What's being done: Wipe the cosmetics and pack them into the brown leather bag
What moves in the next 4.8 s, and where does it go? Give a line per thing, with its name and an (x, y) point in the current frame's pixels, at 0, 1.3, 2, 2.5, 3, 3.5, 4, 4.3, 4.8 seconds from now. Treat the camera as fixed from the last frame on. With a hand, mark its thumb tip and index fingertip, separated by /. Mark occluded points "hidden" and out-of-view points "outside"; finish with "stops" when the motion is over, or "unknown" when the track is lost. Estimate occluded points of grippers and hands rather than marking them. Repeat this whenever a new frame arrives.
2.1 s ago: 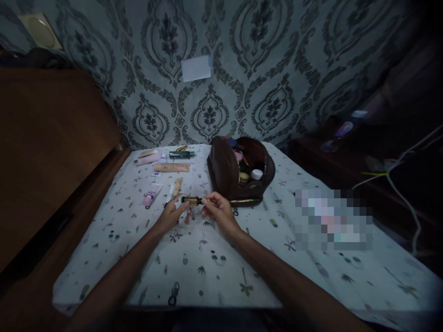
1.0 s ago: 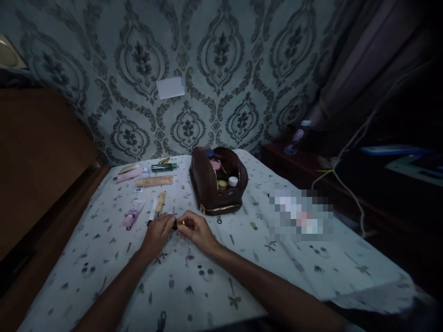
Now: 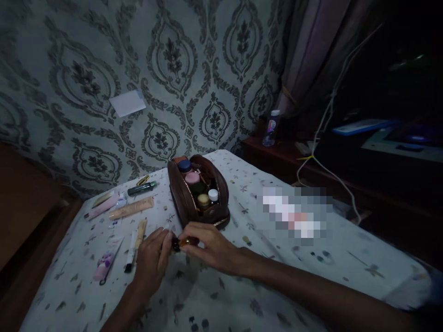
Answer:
small amber bottle with gold cap: (184, 243) (207, 194) (206, 200) (206, 204) (207, 205) (208, 206) (207, 205) (206, 201) (206, 201)
left hand: (169, 234)/(174, 247) (203, 225)/(209, 217) (202, 225)/(209, 219) (201, 226)/(208, 218) (199, 226)/(207, 219) (198, 229)/(204, 219) stops
right hand: (181, 247)/(179, 245) (210, 196)/(205, 195) (220, 207)/(205, 209) (219, 199)/(207, 202) (227, 205)/(209, 210) (227, 206)/(209, 207) (227, 204)/(209, 205) (214, 188)/(208, 193) (212, 192)/(208, 197)

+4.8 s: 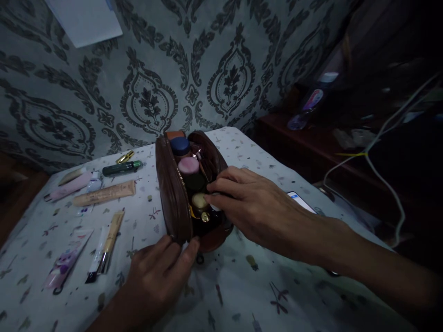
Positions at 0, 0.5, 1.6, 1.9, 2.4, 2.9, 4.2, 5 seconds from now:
left hand: (183, 252)/(196, 241) (184, 253)/(196, 243) (185, 252)/(196, 243) (181, 256)/(195, 240) (182, 251)/(195, 230) (206, 253)/(206, 226) (212, 250)/(208, 238) (204, 253)/(205, 219)
right hand: (216, 204)/(208, 207) (214, 222)/(210, 231) (204, 223)/(208, 229) (215, 222)/(199, 208) (219, 219)/(218, 212) (212, 227)/(207, 215) (234, 225)/(220, 232) (223, 231)/(211, 224)

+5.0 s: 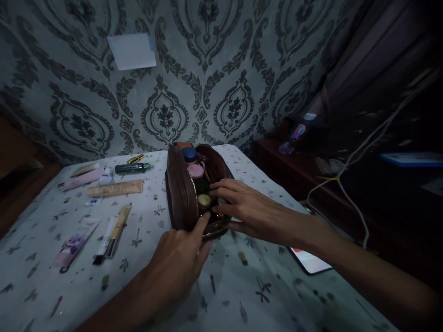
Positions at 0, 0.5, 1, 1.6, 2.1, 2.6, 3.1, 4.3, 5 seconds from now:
shiny gold cosmetic tube: (136, 159) (136, 159) (136, 159) (136, 159) (136, 159) (136, 159) hidden (111, 190) (124, 237)
left hand: (206, 240)/(207, 213) (128, 249)/(134, 242) (74, 221)/(81, 219) (118, 209)/(118, 214) (118, 206)/(119, 210) (129, 160)/(126, 157) unknown
right hand: (223, 221)/(213, 215) (216, 231)/(201, 213) (150, 296)/(145, 305) (147, 281)/(141, 291) (126, 258)/(120, 264) (131, 256)/(123, 260) (131, 258)/(122, 262) (123, 251)/(125, 258) (121, 248)/(129, 239)

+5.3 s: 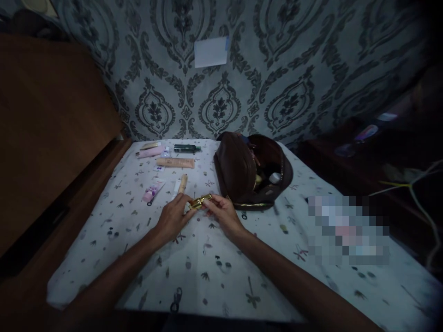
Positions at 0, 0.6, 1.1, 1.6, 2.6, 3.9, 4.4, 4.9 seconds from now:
shiny gold cosmetic tube: (199, 202) (204, 208) (196, 240) (201, 238) (218, 226) (207, 237) (210, 230) (201, 244)
white wipe: hidden (194, 214) (196, 217) (197, 210) (204, 225) (190, 231) (205, 226) (193, 220)
left hand: (195, 208)/(194, 205) (205, 214)/(200, 202) (197, 196)/(200, 201) (205, 201)/(208, 200) (213, 234)/(214, 224) (207, 219)/(204, 214) (217, 237)/(211, 209) (200, 210)/(193, 220)
right hand: (203, 200)/(202, 200) (203, 207)/(200, 211) (193, 228)/(197, 229) (199, 228)/(200, 227) (214, 219)/(212, 224) (214, 225)/(206, 217) (210, 226)/(214, 224) (198, 254)/(199, 235)

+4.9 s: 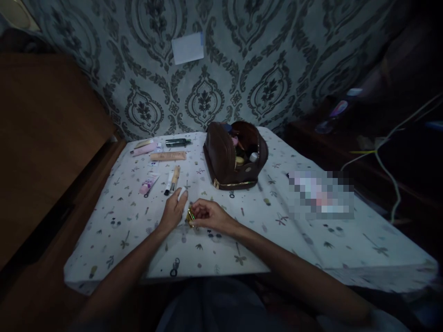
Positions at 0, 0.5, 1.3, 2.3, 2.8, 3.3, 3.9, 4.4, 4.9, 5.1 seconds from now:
shiny gold cosmetic tube: (190, 216) (194, 207) (198, 200) (258, 147) (253, 154) (250, 158) (254, 159) (250, 158) (254, 150) (251, 150)
white wipe: (184, 200) (187, 198) (183, 210) (239, 185) (241, 181) (240, 182) (237, 176) (235, 170) stops
left hand: (189, 191)/(184, 200) (194, 194)/(192, 199) (189, 187)/(190, 201) (225, 185)/(244, 173) (235, 178)/(244, 172) (236, 179)/(243, 173) (222, 173)/(241, 161) (233, 168)/(237, 163) (227, 171)/(238, 163) (228, 171)/(239, 161)
right hand: (189, 225)/(191, 212) (193, 220)/(193, 205) (201, 202)/(203, 199) (265, 142)/(264, 141) (255, 153)/(251, 152) (252, 157)/(249, 162) (258, 159)/(252, 163) (253, 158)/(253, 163) (257, 150)/(256, 153) (253, 149)/(252, 153)

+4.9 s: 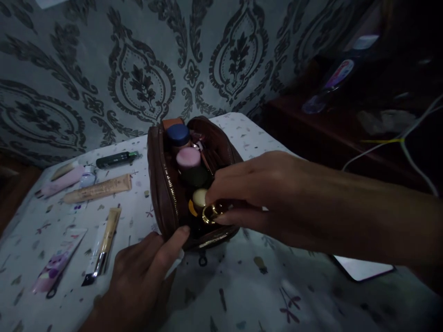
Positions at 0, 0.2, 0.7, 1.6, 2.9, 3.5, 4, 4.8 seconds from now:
shiny gold cosmetic tube: (211, 213) (204, 212) (198, 226) hidden hidden hidden hidden hidden
right hand: (216, 216)/(216, 222) (207, 212)/(209, 221) (204, 224)/(213, 240) (188, 196)/(186, 207) (187, 230)/(194, 227) (186, 222)/(193, 224) (191, 196)/(183, 203) (191, 193)/(189, 199)

